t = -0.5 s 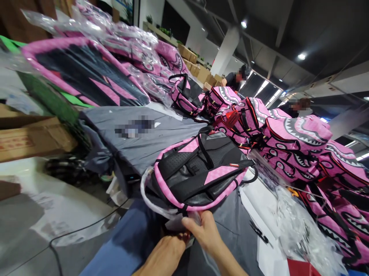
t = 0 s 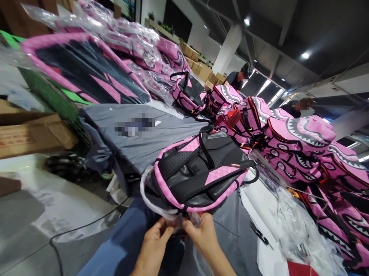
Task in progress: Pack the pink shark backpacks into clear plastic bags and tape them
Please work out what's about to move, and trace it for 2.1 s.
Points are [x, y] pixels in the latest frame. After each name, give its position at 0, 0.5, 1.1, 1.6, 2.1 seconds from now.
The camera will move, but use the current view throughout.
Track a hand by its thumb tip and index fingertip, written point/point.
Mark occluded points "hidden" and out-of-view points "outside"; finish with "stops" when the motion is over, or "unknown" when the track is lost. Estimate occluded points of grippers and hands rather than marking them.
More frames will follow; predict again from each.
right hand: [184, 220]/[183, 225] [193, 215]/[189, 219] [179, 235]/[178, 221] [189, 232]/[182, 219] [190, 215]/[186, 219]

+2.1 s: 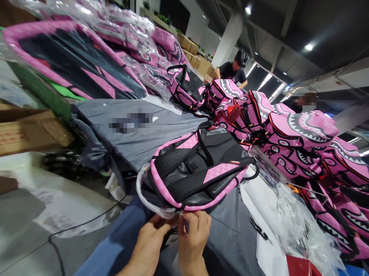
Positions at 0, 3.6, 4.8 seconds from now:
small translucent plastic sleeve: [176, 221] [176, 247] [174, 247]
left hand: [179, 220]/[175, 212] [180, 218]/[177, 224] [176, 220]/[172, 219]
right hand: [188, 213]/[184, 217] [188, 215]/[187, 224] [182, 225]/[181, 227]

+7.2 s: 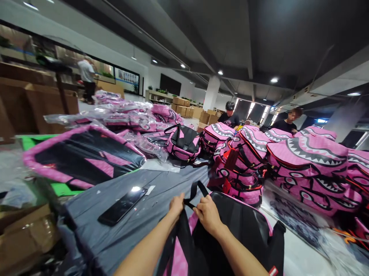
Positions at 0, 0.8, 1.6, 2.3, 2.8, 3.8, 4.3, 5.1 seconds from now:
pink and black shark backpack: [222, 238] [216, 243] [231, 239] [230, 232] [231, 234] [242, 239] [224, 258] [221, 251]
left hand: [188, 196]/[184, 197] [184, 181]/[183, 182] [234, 199]/[226, 198] [265, 235]/[271, 238] [278, 245]/[277, 249] [285, 229]/[286, 232] unknown
right hand: [194, 209]/[196, 216] [214, 204]/[210, 199] unknown

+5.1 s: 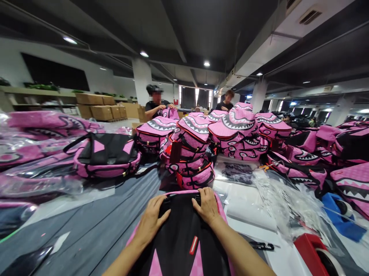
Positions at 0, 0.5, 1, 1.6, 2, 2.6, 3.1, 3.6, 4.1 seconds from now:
pink and black shark backpack: [180, 238] [164, 263] [166, 254] [167, 240] [166, 241] [160, 251] [160, 249] [154, 258] [154, 275]
left hand: [167, 209]/[167, 198] [144, 240]/[148, 231] [162, 210]/[160, 206] [182, 228]/[178, 208] [184, 225]/[181, 206] [182, 227]/[180, 208] [168, 211]/[169, 202] [183, 274]/outside [173, 265]/[178, 249]
right hand: [193, 199]/[197, 192] [186, 217]/[184, 212] [181, 205]/[185, 203] [197, 201]/[191, 192] [186, 196]/[184, 196] [147, 215]/[140, 210] [155, 221]/[155, 206] [164, 231]/[166, 214] outside

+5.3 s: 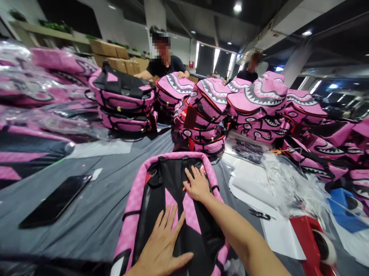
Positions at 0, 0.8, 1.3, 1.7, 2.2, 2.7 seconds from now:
pink and black shark backpack: [172, 219] [173, 192] [174, 179] [172, 179] [174, 181] [176, 188]
large clear plastic bag: [247, 152] [247, 152] [245, 153] [245, 154] [245, 152] [244, 161]
right hand: [183, 184]/[185, 171] [233, 160]/[235, 161] [232, 159]/[234, 160] [233, 157]/[235, 157] [246, 147]/[247, 149] [211, 163]/[211, 164]

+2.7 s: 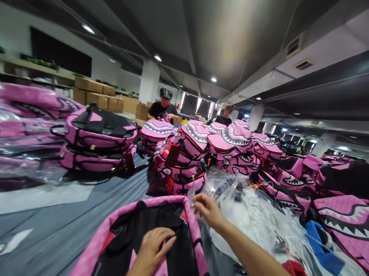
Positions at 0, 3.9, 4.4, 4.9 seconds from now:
pink and black shark backpack: [147, 242] hidden [102, 259] [102, 259]
large clear plastic bag: [222, 195] hidden outside outside

